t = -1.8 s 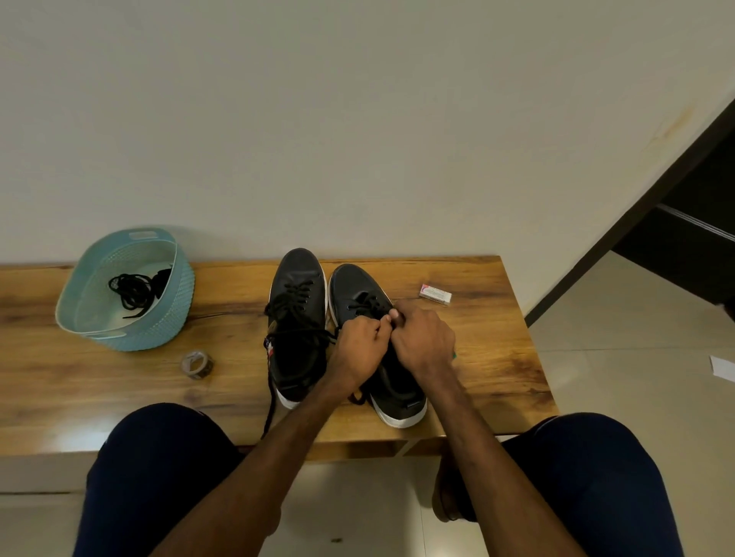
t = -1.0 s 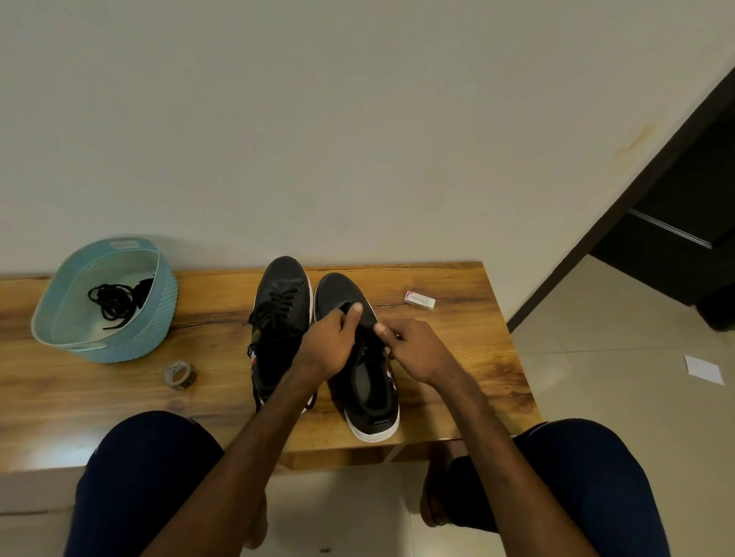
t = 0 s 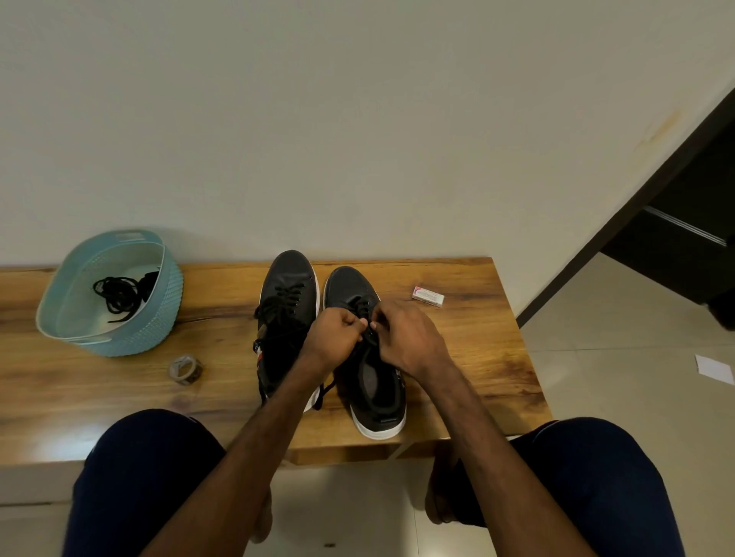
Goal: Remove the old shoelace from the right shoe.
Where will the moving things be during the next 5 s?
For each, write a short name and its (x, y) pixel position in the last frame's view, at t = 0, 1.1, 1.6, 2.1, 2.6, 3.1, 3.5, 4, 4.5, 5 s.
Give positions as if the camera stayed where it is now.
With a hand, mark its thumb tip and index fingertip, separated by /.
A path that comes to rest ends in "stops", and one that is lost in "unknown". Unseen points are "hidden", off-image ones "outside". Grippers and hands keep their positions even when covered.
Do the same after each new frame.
black shoelace: (366, 318) (372, 321) (375, 323) (374, 324) (378, 327) (373, 329) (382, 331) (365, 323) (359, 320) (359, 319)
left hand: (363, 319)/(359, 340) (368, 318)/(366, 325) (375, 319)/(374, 322) (374, 322)/(375, 325) (375, 326)/(373, 325) (371, 323)/(369, 326) (380, 327)/(376, 329) (343, 333)/(350, 320) (340, 319)/(331, 323) (319, 303)/(298, 320)
right hand: (373, 324)/(374, 321) (434, 284)/(443, 286) (375, 325)/(380, 321) (367, 336)/(382, 338) (380, 324)/(388, 335) (374, 339)/(375, 327) (389, 323)/(399, 332) (392, 324)/(393, 324) (390, 327)/(389, 327) (420, 314)/(418, 315)

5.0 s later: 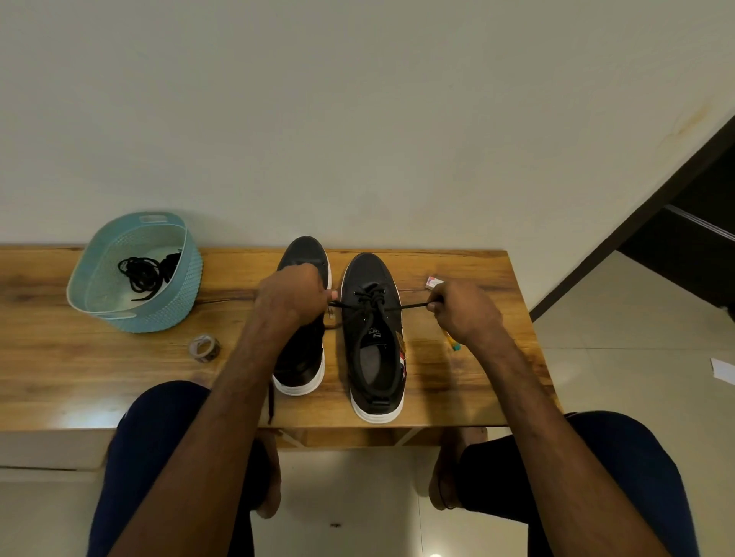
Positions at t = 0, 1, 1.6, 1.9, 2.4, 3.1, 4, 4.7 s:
left hand: (335, 288)/(314, 303) (365, 309)/(347, 317) (359, 312)/(343, 320) (367, 304)/(355, 312) (340, 281)/(321, 315) (397, 302)/(387, 298) (391, 314)/(378, 339) (381, 302)/(380, 303)
right hand: (434, 304)/(432, 304) (398, 312)/(394, 316) (451, 306)/(450, 311) (374, 316)/(395, 307) (389, 301)/(398, 311) (400, 302)/(401, 317) (399, 307)/(393, 318) (404, 312)/(399, 304)

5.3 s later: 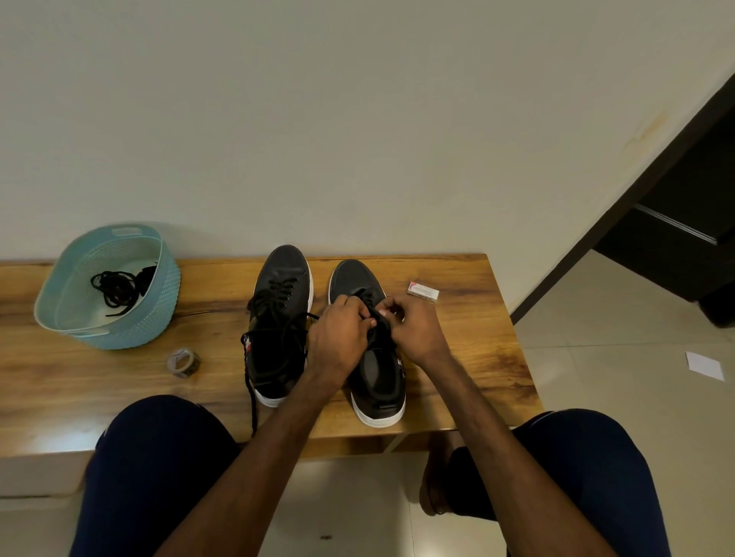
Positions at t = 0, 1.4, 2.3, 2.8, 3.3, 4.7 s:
black shoelace: (373, 312) (357, 316) (351, 318) (358, 308) (363, 306) (360, 312)
left hand: (371, 314)/(367, 314) (386, 355)/(375, 376) (315, 295)/(309, 316) (380, 331)/(352, 332) (362, 323)/(347, 336) (355, 317)/(352, 327)
right hand: (382, 313)/(376, 310) (391, 297)/(392, 315) (391, 311)/(388, 294) (376, 316)/(372, 298) (369, 315)/(371, 313) (372, 311)/(369, 297)

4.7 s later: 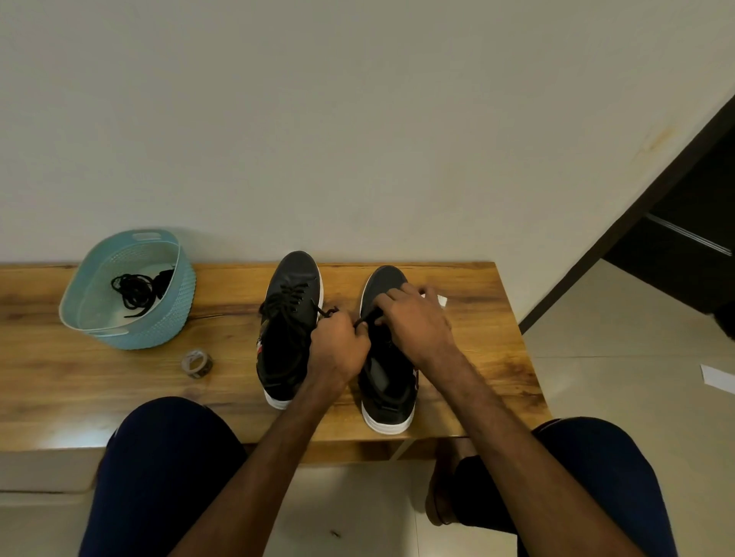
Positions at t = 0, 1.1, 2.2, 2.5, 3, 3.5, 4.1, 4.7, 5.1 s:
black shoelace: (369, 317) (396, 297) (401, 304) (377, 303) (395, 302) (367, 301) (372, 299) (374, 317) (359, 313)
left hand: (364, 322)/(361, 331) (384, 312)/(386, 296) (389, 301)/(387, 295) (352, 279)/(354, 275) (393, 297)/(386, 291) (320, 243)/(324, 244) (348, 267)/(353, 262) (368, 308)/(372, 296) (334, 296)/(333, 286)
right hand: (381, 316)/(378, 302) (394, 319)/(409, 319) (404, 334)/(420, 335) (407, 334)/(419, 335) (405, 334)/(411, 327) (408, 337)/(415, 339) (406, 337)/(417, 341) (387, 327)/(389, 319) (386, 321)/(380, 321)

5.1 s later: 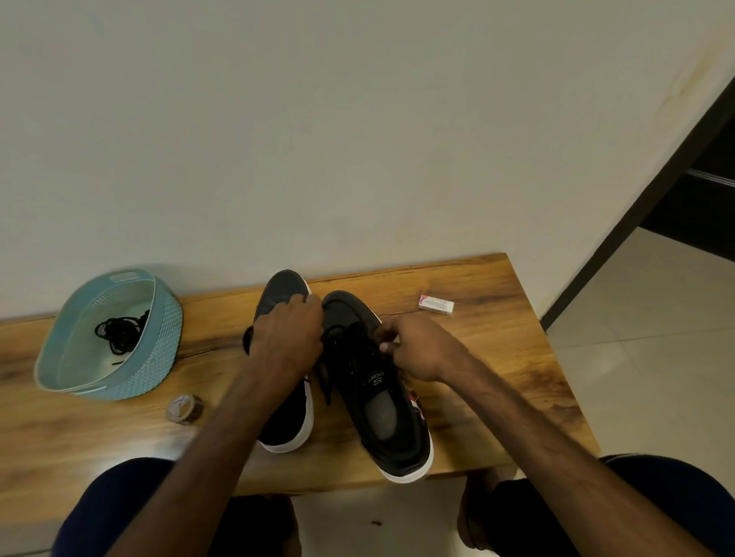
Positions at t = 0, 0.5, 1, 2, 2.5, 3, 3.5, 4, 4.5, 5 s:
dark grey sneaker with white sole: (374, 384) (374, 385) (376, 382) (400, 360) (399, 359) (393, 360) (393, 360) (401, 359) stops
black shoelace: (348, 338) (373, 338) (365, 336) (388, 311) (382, 308) (393, 314) (383, 322) (398, 314) (384, 310) (390, 310)
left hand: (318, 322)/(317, 310) (360, 334)/(356, 320) (350, 317)/(343, 302) (375, 329)/(369, 335) (366, 329)/(372, 274) (372, 345)/(417, 335) (343, 363)/(358, 362) (394, 322)/(384, 327) (378, 330)/(371, 344) (371, 322)/(364, 336)
right hand: (379, 344)/(374, 343) (390, 314)/(403, 314) (386, 342)/(399, 345) (400, 304)/(399, 289) (395, 307)/(391, 303) (404, 316)/(390, 315) (409, 306)/(400, 306) (410, 304)/(399, 304) (388, 314)/(387, 306) (410, 281)/(413, 289)

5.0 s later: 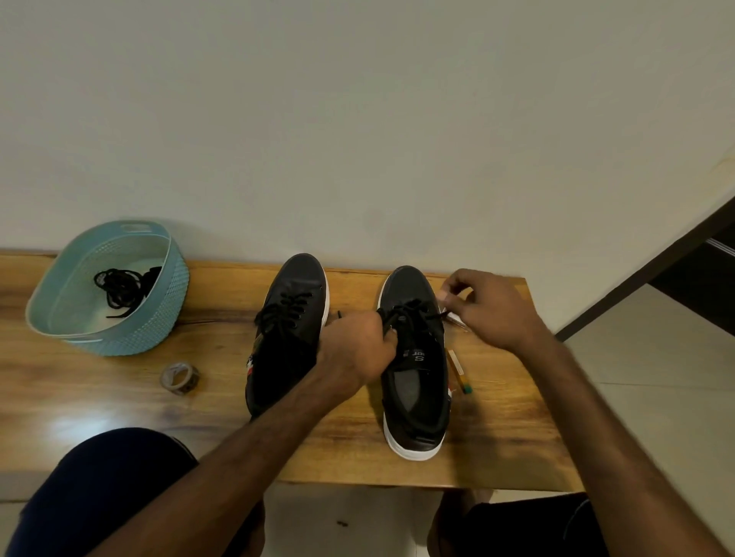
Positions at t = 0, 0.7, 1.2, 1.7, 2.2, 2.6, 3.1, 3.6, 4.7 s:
dark grey sneaker with white sole: (413, 362) (412, 361) (412, 362) (412, 362) (413, 363) (409, 364) (412, 365) (410, 364) (427, 372)
black shoelace: (417, 315) (398, 315) (400, 315) (443, 316) (404, 316) (455, 321) (455, 321) (418, 311) (435, 316)
left hand: (393, 323)/(383, 336) (388, 325)/(381, 337) (390, 329)/(378, 338) (386, 327)/(378, 342) (390, 324)/(381, 339) (381, 320)/(374, 342) (398, 296)/(397, 303) (388, 286)/(394, 285) (422, 311)/(429, 305)
right hand: (443, 288)/(443, 298) (404, 314)/(409, 322) (405, 317)/(406, 330) (481, 286)/(484, 277) (408, 320)/(406, 315) (456, 275)/(448, 290) (458, 297)/(450, 292) (409, 330)/(430, 326) (452, 335)/(440, 321)

